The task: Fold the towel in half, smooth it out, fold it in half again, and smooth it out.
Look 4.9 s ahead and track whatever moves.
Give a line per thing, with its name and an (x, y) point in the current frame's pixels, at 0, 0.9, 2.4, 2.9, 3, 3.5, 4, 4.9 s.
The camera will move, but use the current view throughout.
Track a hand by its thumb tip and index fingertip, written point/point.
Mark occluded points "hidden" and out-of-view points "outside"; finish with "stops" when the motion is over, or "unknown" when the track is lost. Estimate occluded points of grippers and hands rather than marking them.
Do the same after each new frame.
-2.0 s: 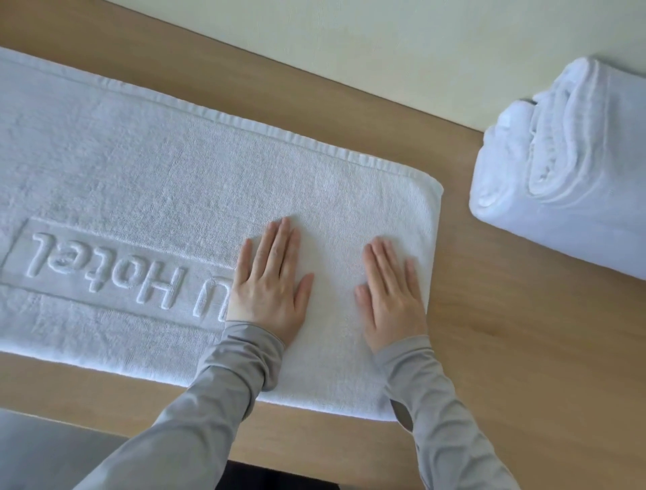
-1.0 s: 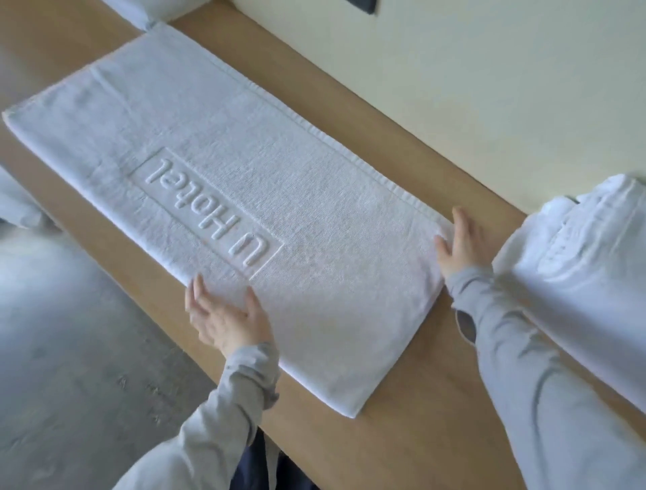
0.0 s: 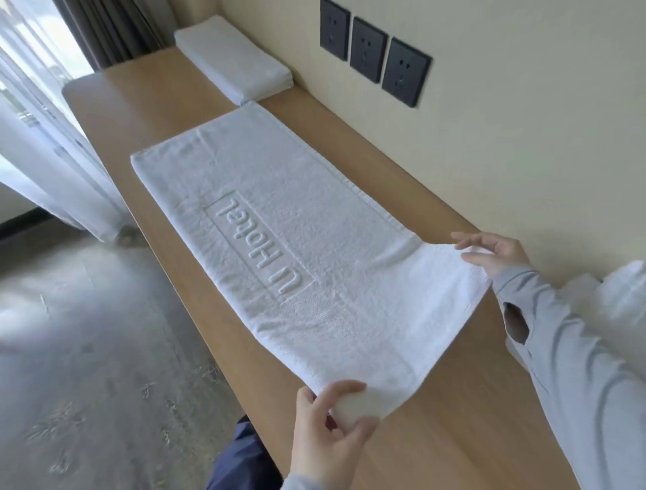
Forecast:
white hotel towel: (298, 248) (237, 187) (237, 187) (238, 186) (242, 189) (244, 190) (246, 197) (238, 190)
left hand: (383, 424)/(376, 385) (112, 173)/(131, 206) (166, 137)/(159, 149) (151, 129)/(152, 147) (155, 139)/(152, 147) (153, 133)/(149, 145) (189, 149)/(193, 141) (185, 143)/(190, 129)
right hand: (462, 259)/(457, 251) (330, 76)/(335, 80) (227, 113)/(229, 111) (228, 108)/(231, 106) (233, 107)/(233, 97) (263, 104)/(272, 111) (208, 136)/(216, 127) (305, 159)/(329, 149)

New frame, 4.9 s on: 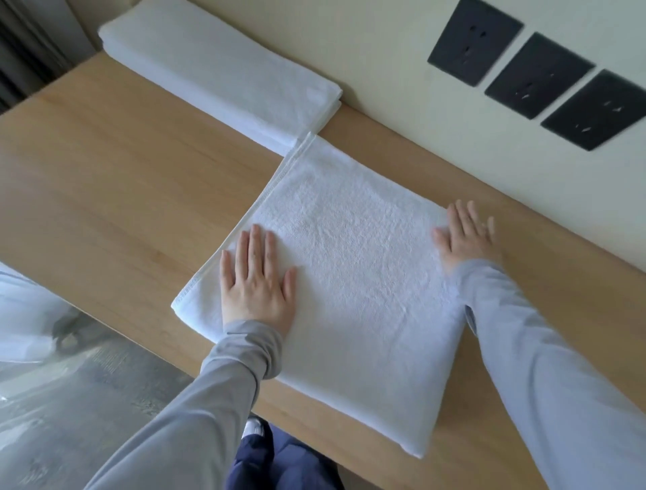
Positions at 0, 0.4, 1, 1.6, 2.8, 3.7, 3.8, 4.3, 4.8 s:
white hotel towel: (338, 283) (338, 278) (341, 285) (340, 287) (475, 321) (475, 322) (482, 322) (546, 282) (481, 274)
left hand: (290, 265)/(264, 229) (290, 266)/(264, 230) (289, 265)/(266, 229) (280, 344)/(253, 368) (446, 338)/(434, 291) (349, 410)/(387, 350) (369, 396)/(395, 351) (489, 198)/(458, 201) (423, 177)/(389, 183)
right hand: (441, 228)/(458, 205) (373, 347)/(388, 307) (425, 250)/(430, 219) (374, 180)/(384, 180) (484, 363)/(492, 327) (527, 470)/(535, 418) (539, 464)/(541, 418) outside (576, 251)/(579, 255)

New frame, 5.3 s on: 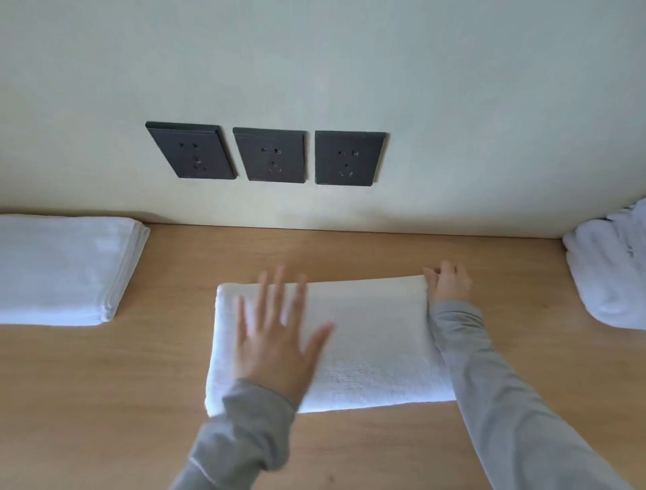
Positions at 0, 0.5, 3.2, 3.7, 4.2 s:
white hotel towel: (338, 343) (341, 345) outside outside outside
left hand: (320, 315)/(296, 274) (296, 345)/(284, 296) outside outside outside
right hand: (431, 267)/(440, 270) (374, 337)/(378, 292) unknown

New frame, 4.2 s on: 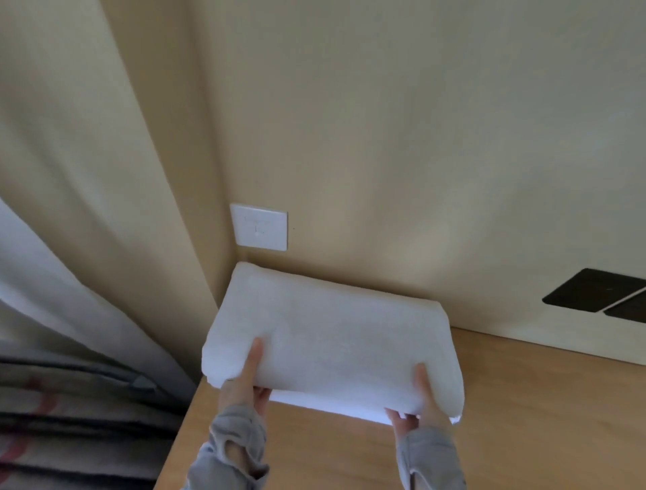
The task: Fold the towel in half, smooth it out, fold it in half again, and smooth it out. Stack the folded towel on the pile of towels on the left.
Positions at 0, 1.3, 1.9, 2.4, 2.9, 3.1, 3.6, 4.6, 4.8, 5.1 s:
white hotel towel: (335, 338) (335, 340) (338, 339) (397, 368) stops
left hand: (261, 339)/(252, 342) (288, 313)/(279, 277) (288, 311)/(277, 277) (360, 300)/(351, 243) outside unknown
right hand: (415, 362)/(421, 371) (381, 334)/(393, 299) (397, 331)/(414, 301) (478, 325)/(489, 278) outside unknown

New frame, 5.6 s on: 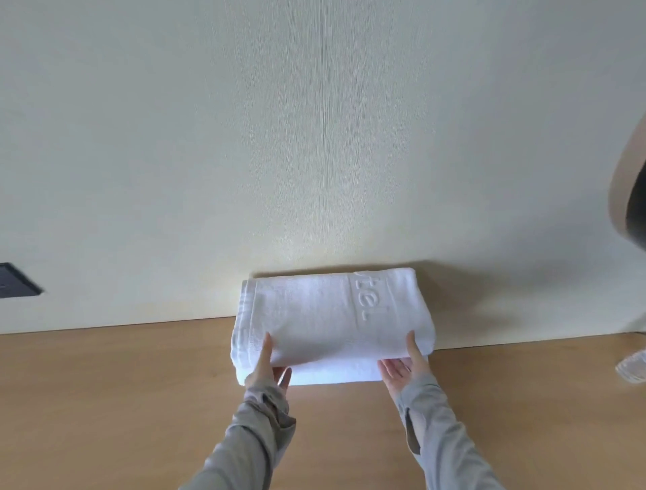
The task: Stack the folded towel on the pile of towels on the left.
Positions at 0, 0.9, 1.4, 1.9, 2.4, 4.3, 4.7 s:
folded white towel with embossed logo: (331, 316) (324, 301) (125, 296) outside hidden outside outside
left hand: (275, 333)/(279, 352) (252, 302)/(250, 329) outside unknown
right hand: (403, 329)/(388, 346) (391, 286)/(382, 288) (192, 264)/(192, 266) outside unknown

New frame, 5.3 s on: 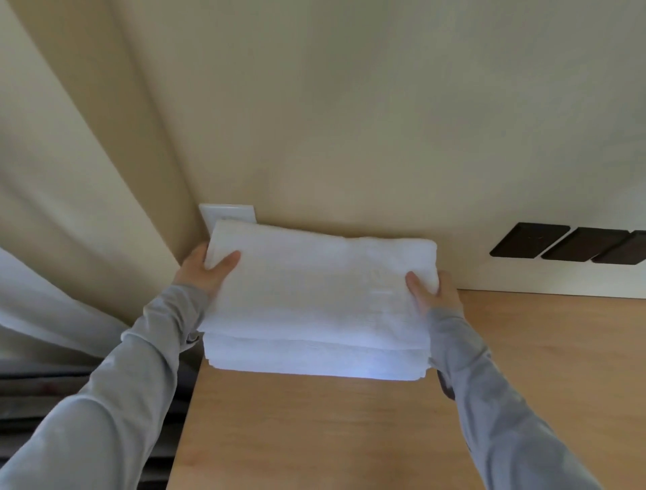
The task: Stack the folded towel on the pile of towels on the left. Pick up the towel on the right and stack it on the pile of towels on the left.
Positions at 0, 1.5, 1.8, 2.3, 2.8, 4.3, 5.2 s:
left hand: (238, 251)/(223, 247) (267, 275)/(256, 244) (283, 242)/(268, 207) (436, 238)/(416, 183) outside outside outside
right hand: (408, 273)/(420, 275) (370, 277)/(384, 250) (386, 272)/(397, 242) (563, 271)/(569, 224) outside outside outside

